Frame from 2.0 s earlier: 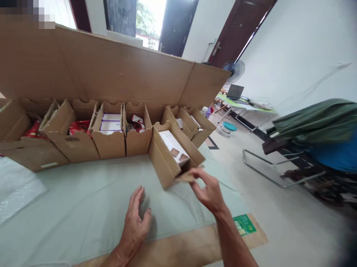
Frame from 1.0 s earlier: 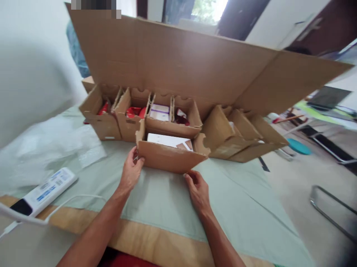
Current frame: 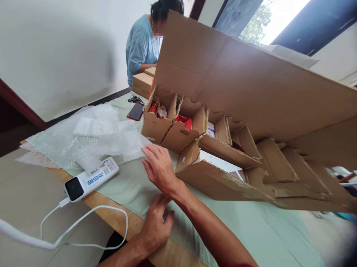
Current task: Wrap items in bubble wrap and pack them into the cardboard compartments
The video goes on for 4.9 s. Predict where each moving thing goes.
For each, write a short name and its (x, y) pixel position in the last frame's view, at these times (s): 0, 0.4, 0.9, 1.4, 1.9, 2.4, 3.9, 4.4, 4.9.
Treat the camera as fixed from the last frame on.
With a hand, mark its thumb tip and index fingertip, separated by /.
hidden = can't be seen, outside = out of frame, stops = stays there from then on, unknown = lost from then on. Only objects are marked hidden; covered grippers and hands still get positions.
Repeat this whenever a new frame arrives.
bubble wrap sheet: (128, 146) (179, 216) (196, 230) (202, 244) (201, 251) (200, 236) (193, 229) (191, 229) (190, 230)
left hand: (171, 214)/(175, 198) (164, 217)/(163, 222) (190, 228)/(176, 223) (200, 235)/(188, 226) (191, 232)/(183, 229) (180, 253)/(164, 248) (188, 235)/(188, 211) (176, 260)/(184, 235) (173, 265)/(186, 237)
right hand: (143, 159)/(138, 150) (218, 237)/(211, 230) (224, 266)/outside (225, 246)/(218, 236) (227, 247)/(217, 241) (232, 221)/(228, 214) (215, 246)/(220, 225) outside/(236, 260) outside/(235, 263)

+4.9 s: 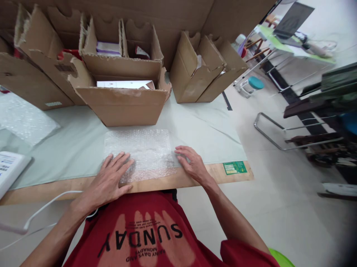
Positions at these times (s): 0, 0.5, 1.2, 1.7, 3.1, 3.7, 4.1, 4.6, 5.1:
bubble wrap sheet: (139, 154) (139, 155) (142, 147) (144, 145) (131, 160) (125, 152) stops
left hand: (129, 181)/(134, 161) (129, 180)/(133, 160) (115, 156)/(114, 159) (116, 145)/(112, 146) (123, 189)/(134, 178) (122, 177)/(128, 178) (121, 171)/(119, 163) (120, 167)/(118, 155) (118, 168)/(122, 164)
right hand: (178, 156)/(172, 152) (166, 168)/(160, 165) (172, 151)/(170, 152) (171, 145)/(171, 147) (150, 173)/(145, 162) (146, 171)/(144, 151) (138, 161)/(136, 156) (142, 171)/(132, 166) (134, 161)/(129, 158)

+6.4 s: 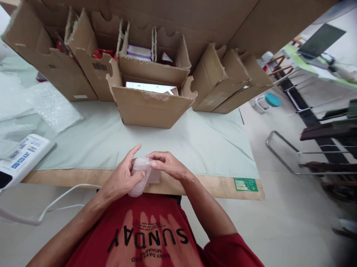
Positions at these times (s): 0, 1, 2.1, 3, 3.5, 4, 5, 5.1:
cardboard bin with white package: (152, 99) (152, 99) (152, 99) (158, 99) (157, 98) (153, 100) (182, 97) (186, 109)
bubble wrap sheet: (142, 174) (148, 155) (129, 88) (133, 96) (130, 95) stops
left hand: (147, 170)/(139, 146) (149, 158)/(151, 155) (129, 109)/(135, 101) (130, 112)/(119, 94) (129, 110)/(114, 90) (138, 111)/(132, 96) (147, 114)/(142, 104) (150, 121)/(146, 111)
right hand: (149, 160)/(146, 163) (157, 153)/(162, 153) (127, 71)/(124, 85) (130, 86)/(132, 95) (154, 55)/(147, 59) (182, 114)/(181, 108) (217, 129)/(212, 121) (217, 136)/(213, 127)

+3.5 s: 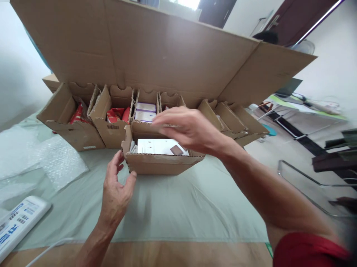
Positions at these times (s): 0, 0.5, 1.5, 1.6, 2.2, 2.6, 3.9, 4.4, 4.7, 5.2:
cardboard bin with white package: (162, 153) (158, 155) (193, 166) (198, 178) (195, 184) (199, 169) (207, 144) (205, 132) (201, 126) (201, 126)
left hand: (134, 169)/(120, 150) (143, 171)/(138, 154) (156, 189)/(150, 175) (159, 194)/(153, 179) (178, 236)/(164, 199) (198, 240)/(197, 204) (219, 191)/(212, 165) (216, 170)/(209, 151) (213, 172)/(207, 154) (154, 216)/(161, 206)
right hand: (162, 132)/(155, 135) (188, 170)/(185, 161) (233, 206)/(224, 190) (235, 213)/(226, 195) (227, 182)/(220, 164) (225, 153)/(217, 141) (224, 165)/(204, 162) (221, 166)/(204, 164) (221, 166)/(204, 164) (196, 153)/(191, 141)

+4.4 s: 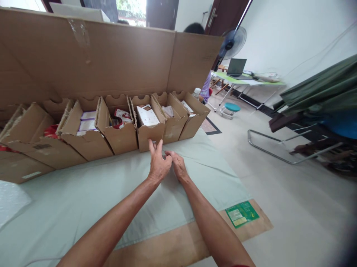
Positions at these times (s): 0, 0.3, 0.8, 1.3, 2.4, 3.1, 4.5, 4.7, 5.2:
cardboard bin with white package: (148, 124) (140, 119) stops
cardboard bin with dark red item: (119, 125) (119, 125) (119, 125) (116, 125) (147, 183) (108, 159) stops
bubble wrap sheet: (11, 202) (11, 202) (11, 202) (11, 202) (11, 202) (11, 202) (119, 212) (122, 211) (128, 213)
left hand: (169, 156)/(162, 140) (166, 159)/(161, 143) (114, 221)/(120, 207) (111, 220)/(118, 209) (119, 213)/(109, 191) (101, 203)/(91, 181) (74, 232)/(74, 216) (97, 210)/(91, 192) (93, 237)/(85, 216)
right hand: (172, 151)/(163, 153) (172, 150)/(164, 153) (137, 146)/(134, 136) (121, 132)/(120, 130) (171, 208)/(171, 195) (145, 177)/(146, 175) (142, 219)/(151, 226) (148, 206)/(154, 221) (156, 188)/(157, 181)

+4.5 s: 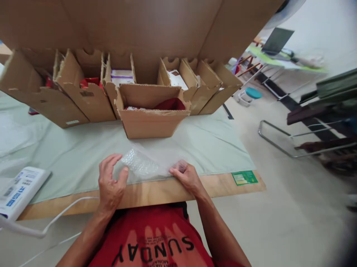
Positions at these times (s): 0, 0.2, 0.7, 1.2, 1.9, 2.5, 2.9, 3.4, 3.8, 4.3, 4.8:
bubble wrap sheet: (150, 162) (155, 162) (158, 166) (154, 166) (156, 166) (157, 163) (158, 160) (157, 157) (156, 166) (158, 174) (158, 164)
left hand: (125, 165)/(122, 156) (134, 156)/(128, 143) (133, 174)/(124, 160) (149, 166)/(144, 152) (142, 164)/(136, 150) (144, 191)/(145, 170) (137, 163)/(135, 167) (135, 158)/(128, 152) (133, 156)/(133, 156) (141, 180)/(156, 171) (148, 186)/(152, 185)
right hand: (171, 167)/(178, 173) (177, 159)/(180, 170) (180, 150)/(180, 145) (159, 165)/(159, 150) (177, 160)/(174, 150) (180, 172)/(174, 173) (179, 162)/(180, 150) (175, 155)/(176, 144) (173, 174)/(169, 162) (166, 191)/(161, 186) (171, 191)/(171, 170)

